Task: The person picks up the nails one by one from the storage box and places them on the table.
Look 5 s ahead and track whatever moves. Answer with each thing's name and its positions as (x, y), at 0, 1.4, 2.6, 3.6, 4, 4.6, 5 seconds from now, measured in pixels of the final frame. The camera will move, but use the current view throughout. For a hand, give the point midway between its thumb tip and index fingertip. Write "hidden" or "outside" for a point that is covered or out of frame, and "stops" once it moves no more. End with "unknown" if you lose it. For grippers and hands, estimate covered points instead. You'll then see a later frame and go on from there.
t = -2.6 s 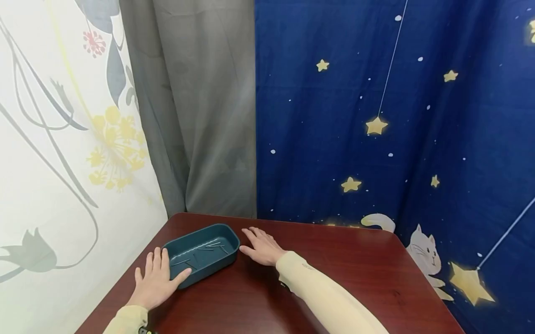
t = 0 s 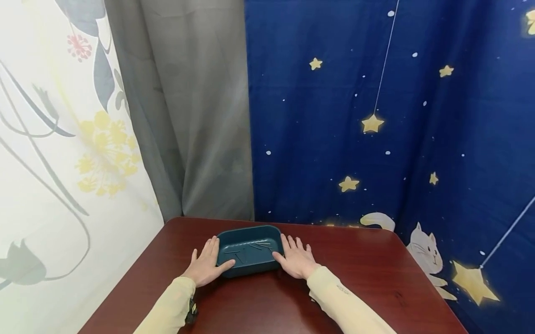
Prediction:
teal plastic storage box: (249, 250) (286, 273) (289, 281) stops
left hand: (220, 250) (254, 270) (255, 281) stops
right hand: (273, 245) (314, 278) (298, 275) (295, 285) (300, 286) (297, 286) (300, 276)

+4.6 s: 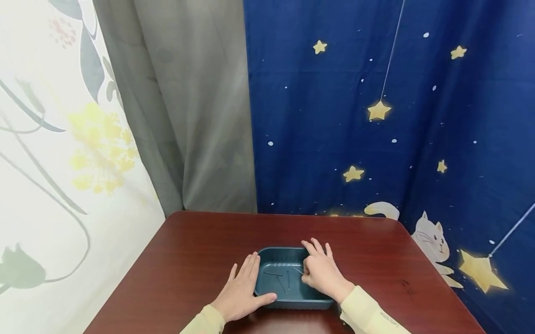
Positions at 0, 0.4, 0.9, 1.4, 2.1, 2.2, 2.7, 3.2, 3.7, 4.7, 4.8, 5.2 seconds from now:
thin metal nail: (299, 271) (301, 261) (314, 243) (328, 239) (337, 257) (338, 259) (339, 263) stops
right hand: (303, 279) (307, 270) (319, 252) (332, 249) (340, 264) (340, 266) (341, 271) (339, 266) (323, 255) (316, 275) stops

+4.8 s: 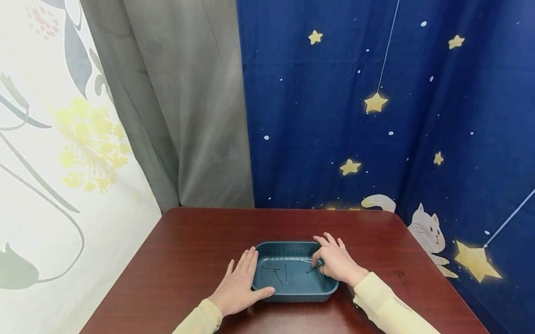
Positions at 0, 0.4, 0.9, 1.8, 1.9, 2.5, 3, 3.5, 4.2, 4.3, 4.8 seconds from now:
thin metal nail: hidden hidden hidden (310, 262) (309, 260) (315, 247) (324, 239) (331, 240) (338, 250) (339, 251) (340, 255)
right hand: (313, 269) (312, 271) (314, 267) (315, 266) (315, 265) (318, 254) (328, 247) (336, 248) (340, 256) (340, 257) (342, 261)

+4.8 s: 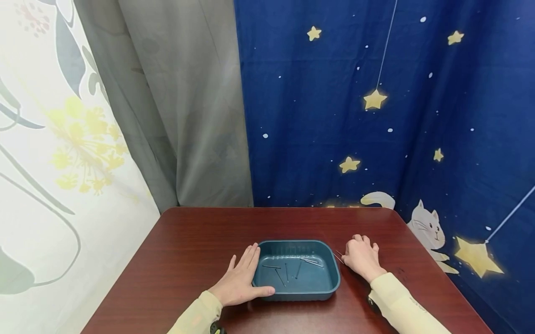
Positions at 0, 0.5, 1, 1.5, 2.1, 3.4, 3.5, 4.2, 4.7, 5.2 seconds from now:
thin metal nail: (298, 269) (298, 269) (298, 269) (298, 269) (298, 269) (295, 266) (296, 265) (306, 252) (316, 245) (326, 237)
right hand: (342, 259) (342, 261) (342, 250) (320, 249) (299, 268) (299, 274) (300, 272) (310, 260) (317, 252) (330, 247)

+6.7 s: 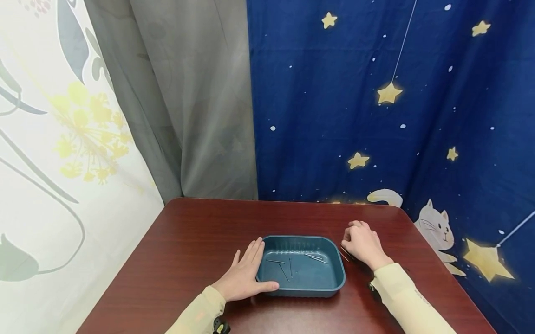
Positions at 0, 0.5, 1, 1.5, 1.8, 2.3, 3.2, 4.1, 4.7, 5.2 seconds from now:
thin metal nail: (318, 259) (318, 259) hidden hidden hidden (309, 266) (310, 249) (335, 234) (347, 241) (348, 245)
right hand: (341, 244) (317, 244) (307, 260) (302, 267) (304, 266) (309, 270) (315, 257) (340, 242) (349, 248) (350, 250)

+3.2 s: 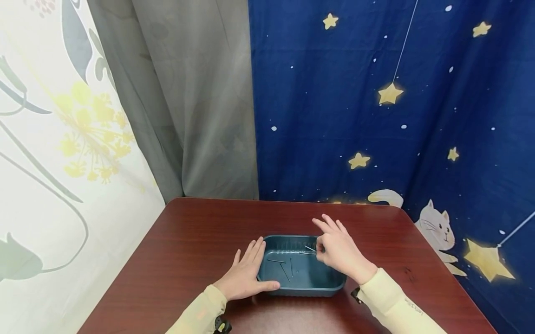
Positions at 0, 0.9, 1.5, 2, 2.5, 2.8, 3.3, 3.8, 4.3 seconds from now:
thin metal nail: (311, 249) (336, 234) (348, 241) (349, 245) stops
right hand: (316, 256) (341, 242) (350, 248) (351, 250) (338, 242) (325, 246) (320, 254) stops

